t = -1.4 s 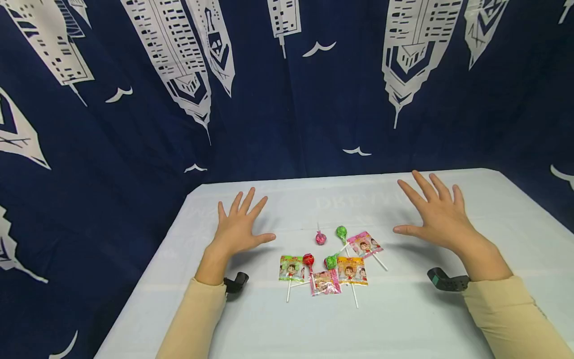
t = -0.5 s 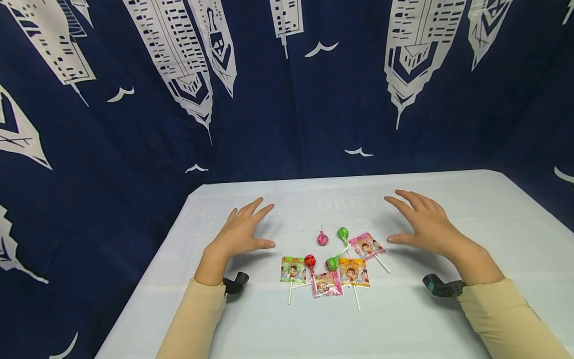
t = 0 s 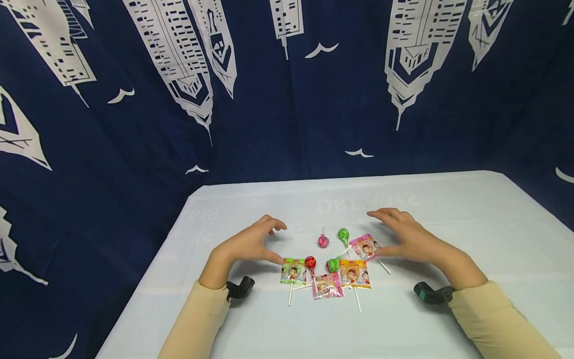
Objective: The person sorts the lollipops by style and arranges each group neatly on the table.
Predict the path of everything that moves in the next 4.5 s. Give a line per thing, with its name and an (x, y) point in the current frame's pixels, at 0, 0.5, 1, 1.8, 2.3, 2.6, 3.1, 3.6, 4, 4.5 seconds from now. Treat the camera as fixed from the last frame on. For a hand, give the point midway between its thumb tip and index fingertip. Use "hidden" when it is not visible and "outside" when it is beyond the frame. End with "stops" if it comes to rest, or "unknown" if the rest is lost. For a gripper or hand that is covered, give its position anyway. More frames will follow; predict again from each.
flat lollipop in green wrapper: (293, 272) (293, 272) (294, 270) (294, 266) (291, 260) (290, 258) (281, 246) (281, 240) (281, 239) (282, 225)
left hand: (290, 246) (298, 266) (297, 268) (295, 266) (294, 262) (292, 259) (283, 246) (283, 239) (287, 238) (287, 225)
right hand: (376, 235) (366, 247) stops

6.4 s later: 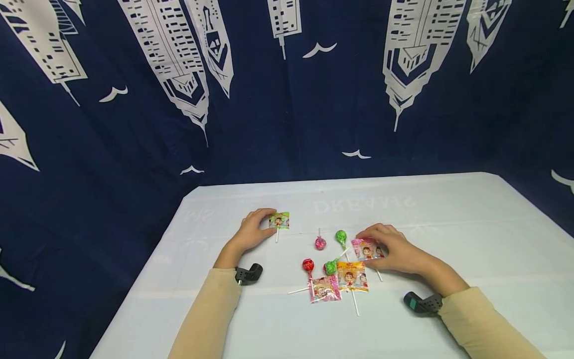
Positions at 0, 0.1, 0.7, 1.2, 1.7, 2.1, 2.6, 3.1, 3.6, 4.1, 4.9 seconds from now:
flat lollipop in pink wrapper: (367, 249) (368, 248) (369, 242) (369, 239) (362, 226) (346, 211) (324, 202) (307, 203) (302, 210) (301, 218) (299, 218)
right hand: (366, 251) (366, 250) (368, 243) (367, 239) (361, 226) (347, 212) (324, 203) (306, 204) (304, 210) (303, 218) (300, 219)

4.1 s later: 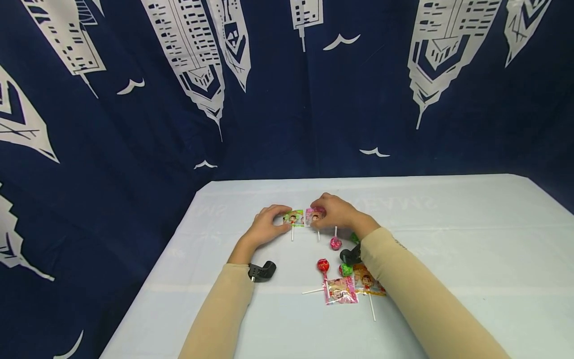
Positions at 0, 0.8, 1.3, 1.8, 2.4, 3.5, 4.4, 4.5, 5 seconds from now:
right hand: (318, 217) (315, 218) (315, 217) (323, 208) (345, 211) (367, 270) (364, 280) stops

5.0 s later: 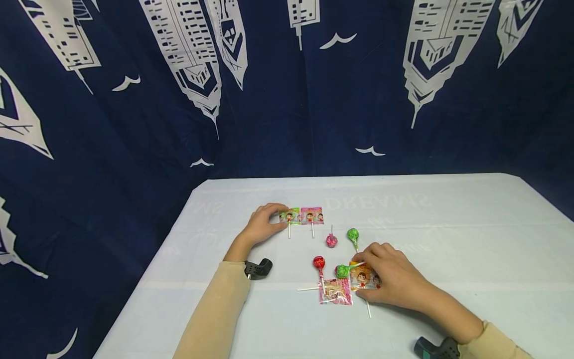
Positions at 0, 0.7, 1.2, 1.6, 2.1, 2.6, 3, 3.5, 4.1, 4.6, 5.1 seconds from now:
flat lollipop in orange wrapper: (364, 276) (372, 270) (381, 263) (385, 256) (382, 234) (365, 212) (352, 204) (333, 208) (333, 213) stops
right hand: (361, 278) (370, 271) (379, 264) (382, 257) (379, 235) (363, 213) (351, 205) (334, 209) stops

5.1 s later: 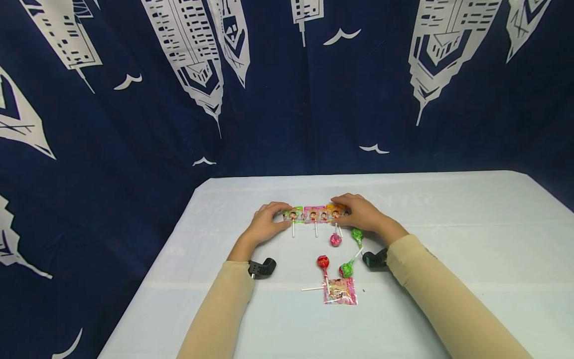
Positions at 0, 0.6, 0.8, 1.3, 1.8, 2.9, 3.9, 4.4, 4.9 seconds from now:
flat lollipop in pink wrapper: (340, 291) (340, 291) (340, 291) (340, 291) (340, 291) (340, 290) (341, 292) (349, 301) (354, 304)
round green lollipop: (346, 270) (346, 270) (346, 270) (346, 270) (346, 270) (339, 272) (337, 271) stops
right hand: (338, 211) (345, 204) (350, 205) (363, 218) (365, 242) (344, 287) (348, 287) (359, 295) (362, 287)

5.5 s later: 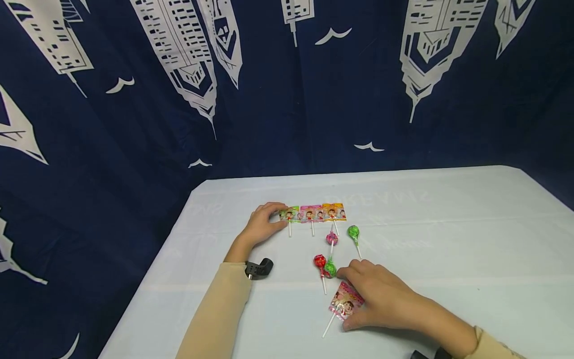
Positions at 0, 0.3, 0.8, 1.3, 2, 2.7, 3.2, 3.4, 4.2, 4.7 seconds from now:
flat lollipop in pink wrapper: (346, 302) (345, 297) (351, 285) (352, 282) (353, 270) (363, 234) (362, 207) (361, 202) (358, 200) (356, 206)
right hand: (344, 300) (346, 299) (356, 286) (355, 283) (358, 271) (368, 236) (368, 209) (366, 203) (363, 201) (361, 206)

